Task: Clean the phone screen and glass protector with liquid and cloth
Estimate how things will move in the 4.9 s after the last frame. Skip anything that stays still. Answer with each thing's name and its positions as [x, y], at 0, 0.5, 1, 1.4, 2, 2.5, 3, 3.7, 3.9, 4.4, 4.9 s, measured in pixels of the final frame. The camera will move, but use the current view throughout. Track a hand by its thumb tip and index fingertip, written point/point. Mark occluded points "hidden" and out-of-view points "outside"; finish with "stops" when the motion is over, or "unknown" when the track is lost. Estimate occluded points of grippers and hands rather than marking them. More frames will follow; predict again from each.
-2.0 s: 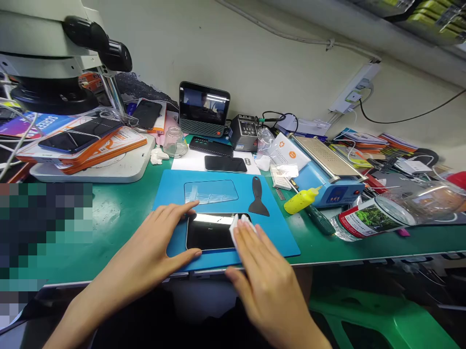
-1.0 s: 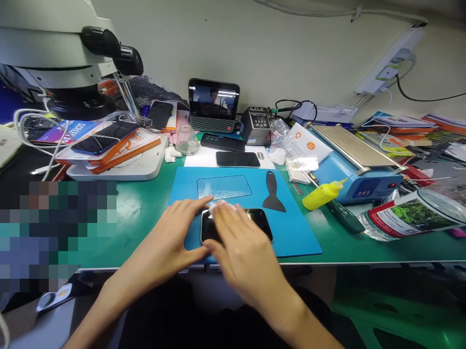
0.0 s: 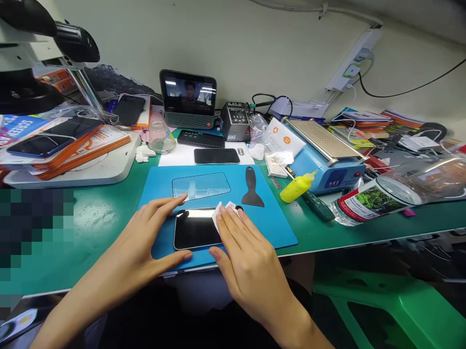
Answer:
white cleaning cloth: [221, 214] [236, 208] [238, 233] [179, 229] [276, 230] [280, 207] [279, 208] [272, 202] stops
clear glass screen protector: [201, 186] [201, 186] [201, 186] [201, 186] [201, 186] [207, 183] [206, 185] [203, 148] [210, 167] [215, 198] [215, 208]
left hand: [188, 243]/[187, 195] [188, 243]/[186, 196] [187, 244]/[188, 195] [153, 205]/[165, 189] [177, 199]/[179, 178] [181, 188]/[191, 172] [180, 196]/[191, 178] [170, 147]/[173, 147] [176, 159]/[179, 157] [181, 184]/[189, 178] [182, 226]/[183, 182]
right hand: [217, 243]/[216, 211] [226, 241]/[226, 211] [229, 264]/[228, 228] [179, 267]/[171, 235] [286, 222]/[276, 215] [290, 212]/[288, 196] [290, 215]/[286, 199] [264, 199]/[263, 173] [240, 200]/[261, 144] [238, 219]/[243, 167] [238, 220]/[239, 184]

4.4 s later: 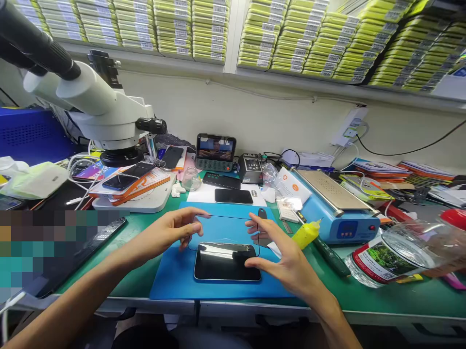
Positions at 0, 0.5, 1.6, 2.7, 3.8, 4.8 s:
clear glass screen protector: [229, 236] [228, 245] [228, 259] [229, 265] [228, 263] [226, 262]
left hand: [207, 222]/[210, 216] [202, 257]/[205, 219] [201, 271]/[205, 239] [203, 281]/[206, 239] [201, 275]/[205, 242] [202, 275]/[205, 242]
right hand: [247, 256]/[251, 213] [247, 259]/[249, 225] [248, 273]/[245, 237] [253, 283]/[247, 241] [250, 280]/[245, 242] [245, 281]/[243, 244]

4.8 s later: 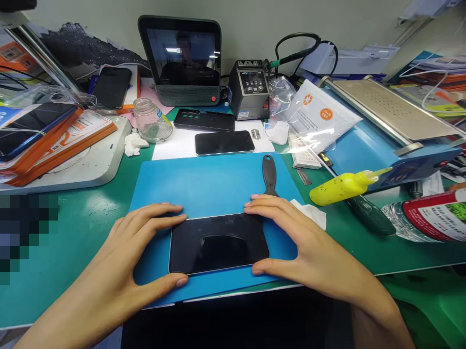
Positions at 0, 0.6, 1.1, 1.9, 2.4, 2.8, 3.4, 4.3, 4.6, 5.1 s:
left hand: [185, 264]/[184, 219] [184, 260]/[182, 217] [184, 262]/[183, 214] [133, 267]/[163, 251] [133, 273]/[168, 248] [136, 269]/[168, 247] [133, 268]/[167, 247] [136, 271]/[169, 247] [139, 269]/[170, 247] [161, 275]/[171, 252]
right hand: [249, 268]/[244, 212] [251, 264]/[244, 213] [255, 259]/[248, 208] [257, 254]/[249, 206] [254, 254]/[249, 206] [254, 253]/[248, 206] [253, 251]/[248, 205] [255, 254]/[249, 205] [251, 253]/[245, 204] [248, 267]/[243, 212]

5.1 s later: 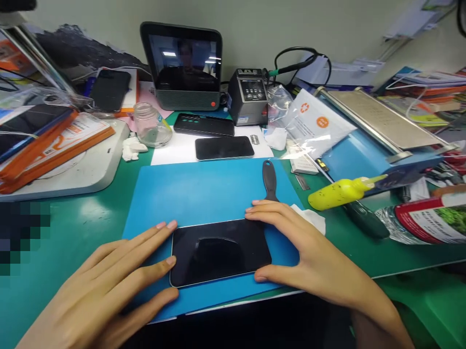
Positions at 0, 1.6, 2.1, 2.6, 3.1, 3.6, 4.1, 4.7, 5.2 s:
right hand: [253, 275]/[245, 218] [257, 287]/[247, 219] [256, 283]/[247, 220] [256, 281]/[248, 221] [255, 282]/[247, 220] [255, 284]/[246, 220] [254, 277]/[247, 219] stops

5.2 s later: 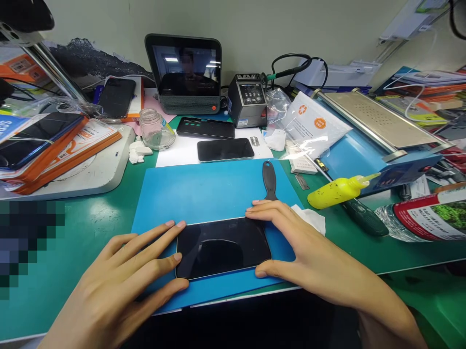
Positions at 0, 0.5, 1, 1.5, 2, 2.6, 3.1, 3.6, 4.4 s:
black plastic scraper: [270, 189] [270, 189] [270, 189] [270, 189] [270, 189] [270, 189] [270, 189] [268, 187] [263, 183]
left hand: [179, 276]/[180, 263] [178, 280]/[180, 262] [181, 276]/[184, 247] [181, 271]/[191, 239] [184, 273]/[187, 237] [183, 273]/[179, 228] [184, 272]/[181, 225] [178, 278]/[185, 241] [171, 278]/[177, 255]

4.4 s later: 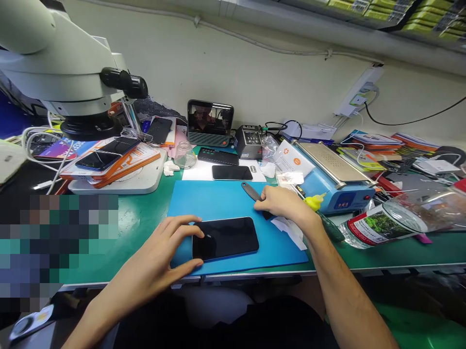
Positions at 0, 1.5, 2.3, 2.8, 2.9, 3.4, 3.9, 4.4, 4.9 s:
black plastic scraper: [258, 200] [228, 252] [223, 250] [244, 253] [245, 254] [244, 254] [250, 256] [258, 255] [254, 250]
right hand: [254, 203]/[264, 205] [234, 248]/[217, 235] [229, 240]/[217, 240] [245, 247]/[233, 248] [249, 245]/[236, 247] [248, 242]/[235, 240] [255, 242]/[239, 236] [262, 245]/[246, 238] [259, 241]/[246, 238]

